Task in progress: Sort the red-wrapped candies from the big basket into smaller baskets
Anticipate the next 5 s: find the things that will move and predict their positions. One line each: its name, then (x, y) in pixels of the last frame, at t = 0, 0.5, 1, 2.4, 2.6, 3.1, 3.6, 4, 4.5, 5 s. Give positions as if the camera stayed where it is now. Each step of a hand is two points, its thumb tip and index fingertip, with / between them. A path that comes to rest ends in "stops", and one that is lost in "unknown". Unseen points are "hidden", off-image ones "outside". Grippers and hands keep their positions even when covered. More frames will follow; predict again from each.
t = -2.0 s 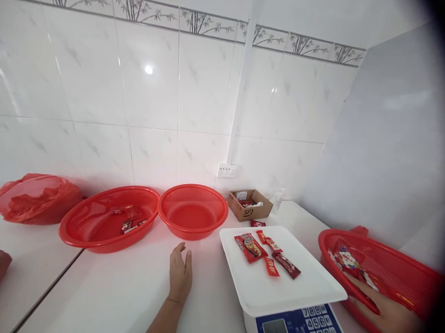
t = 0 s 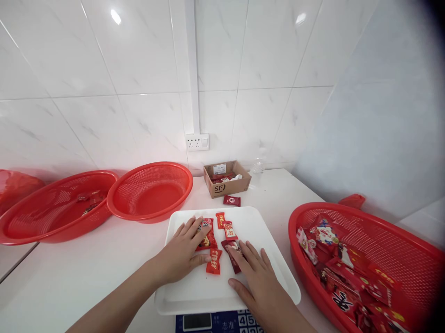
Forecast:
red snack packet with biscuit picture: (206, 235) (206, 235) (206, 235) (206, 235) (206, 235) (206, 235) (206, 235) (207, 233) (210, 226) (204, 224)
red candy with yellow lettering: (213, 262) (214, 268) (210, 286) (220, 286) (220, 290) (218, 302) (212, 278) (208, 266) (210, 248) (210, 246)
dark red candy packet: (233, 255) (233, 256) (232, 262) (230, 254) (230, 254) (230, 254) (230, 254) (230, 252) (231, 244) (230, 254)
left hand: (211, 256)/(211, 226) (220, 284)/(224, 255) (223, 308)/(220, 278) (218, 297)/(226, 287) (224, 306)/(212, 300) (229, 328)/(205, 317) (218, 288)/(207, 292) (214, 272)/(216, 236) (217, 263)/(218, 231) (216, 259)/(214, 232)
right hand: (231, 277)/(227, 246) (229, 280)/(225, 250) (229, 282)/(223, 260) (216, 283)/(222, 293) (216, 292)/(225, 300) (214, 302)/(233, 316) (216, 273)/(227, 291) (230, 264)/(224, 238) (232, 249)/(223, 238) (231, 244)/(223, 223)

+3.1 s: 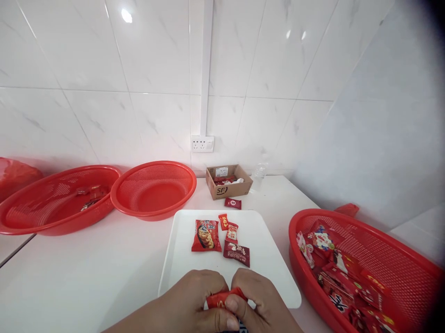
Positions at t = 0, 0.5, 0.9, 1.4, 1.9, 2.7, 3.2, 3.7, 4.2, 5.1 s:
red snack packet with biscuit picture: (207, 235) (207, 235) (211, 233) (214, 226) (208, 225) (207, 227) (192, 218) (176, 209) (160, 200) (160, 200)
red candy with yellow lettering: (225, 298) (218, 275) (211, 265) (213, 248) (213, 245) (210, 246) (207, 235) hidden hidden hidden
small orange-red candy: (224, 221) (224, 221) (224, 221) (224, 221) (224, 221) (225, 231) (224, 234) (221, 234) (226, 240) (224, 234)
dark red candy packet: (236, 253) (236, 253) (233, 251) (235, 244) (233, 254) (230, 253) (228, 253) (230, 253) (235, 255) (241, 239)
left hand: (239, 321)/(215, 310) (225, 284)/(213, 288) (218, 271)/(220, 236) (221, 261)/(222, 231) (220, 258)/(218, 232) (216, 257)/(214, 235) (200, 237)/(207, 232) (189, 206)/(189, 184) (217, 245)/(226, 239) (221, 232)/(222, 238)
right hand: (226, 295)/(241, 311) (224, 269)/(233, 288) (233, 263)/(227, 238) (236, 249)/(226, 238) (235, 243)/(227, 223) (222, 273)/(219, 234) (222, 263)/(218, 238) (229, 266)/(221, 238) (239, 262)/(225, 244) (232, 236)/(227, 236)

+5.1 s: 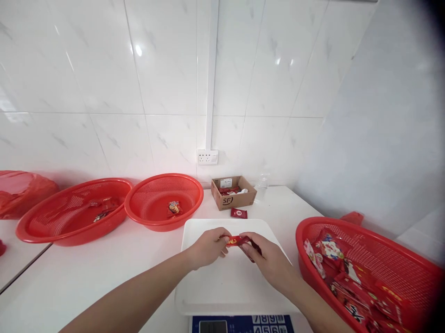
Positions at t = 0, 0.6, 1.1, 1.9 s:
small orange-red candy: (234, 240) (228, 244) (228, 250) (230, 256)
small red and white candy: hidden (235, 241) (229, 240) (228, 249)
dark red candy packet: (252, 245) (245, 249) (239, 246) (245, 256)
left hand: (232, 238)/(233, 245) (237, 241)/(236, 237) (236, 235)/(234, 235) (235, 239)/(236, 240)

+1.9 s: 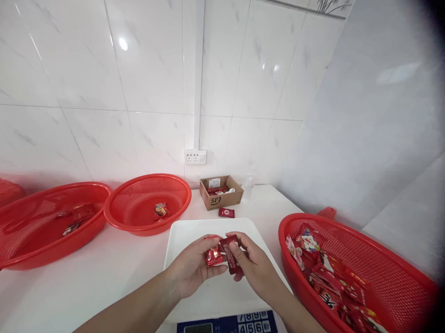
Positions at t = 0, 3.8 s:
small red and white candy: (215, 250) (147, 222)
dark red candy packet: (232, 255) (166, 198)
right hand: (230, 239)/(225, 238) (342, 247)/(346, 232)

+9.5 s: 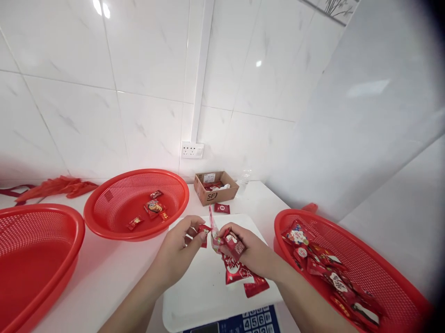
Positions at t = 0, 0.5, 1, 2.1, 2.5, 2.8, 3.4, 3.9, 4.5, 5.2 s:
large red packet with white circle: (236, 269) (243, 254) (216, 239) (191, 216) (189, 217) (189, 217) (191, 218) (198, 224) (229, 274) (229, 269)
long pink and white candy: (213, 228) (210, 252) (211, 250) (211, 250) (211, 250) (211, 250) (214, 240) (224, 240) stops
maroon candy packet with white print: (233, 243) (242, 235) (229, 230) (241, 238) (238, 257) (231, 258) (240, 247) stops
small red candy with gold label: hidden hidden hidden (226, 239) (222, 227) stops
small flat red candy: (203, 234) (198, 241) (192, 249) stops
medium red snack packet: (256, 285) (256, 285) (220, 263) (196, 235) (196, 236) (196, 236) (197, 236) (200, 242) (193, 245) (207, 241)
left hand: (205, 231)/(206, 227) (206, 251)/(212, 239) (219, 240)/(210, 216) (194, 220)/(187, 205) (193, 223)/(184, 205) (194, 224)/(185, 205) (194, 224)/(185, 205) (200, 230)/(193, 210) (206, 246)/(206, 228) (203, 245)/(215, 226)
right hand: (224, 251)/(220, 240) (245, 243)/(233, 231) (220, 228)/(221, 217) (239, 243)/(230, 218) (250, 262)/(230, 247) (244, 260)/(226, 251) (218, 278)/(209, 267) (194, 279)/(191, 261) (238, 265)/(245, 283) (232, 286)/(223, 262)

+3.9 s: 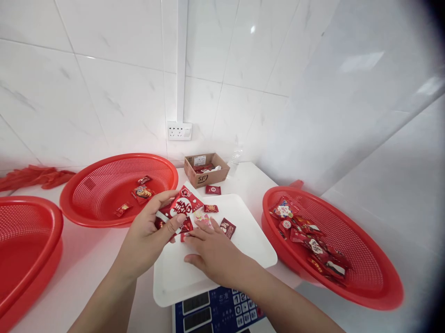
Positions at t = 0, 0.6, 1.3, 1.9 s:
large red packet with white circle: (181, 207) (216, 251) (217, 247) (229, 248)
medium red snack packet: (182, 225) (177, 228) (191, 223) (266, 264)
left hand: (184, 213)/(177, 193) (192, 228)/(192, 211) (189, 227)/(201, 208) (232, 267)/(237, 230)
right hand: (182, 259)/(180, 243) (225, 243)/(232, 258) (220, 261)/(211, 241) (267, 261)/(244, 239)

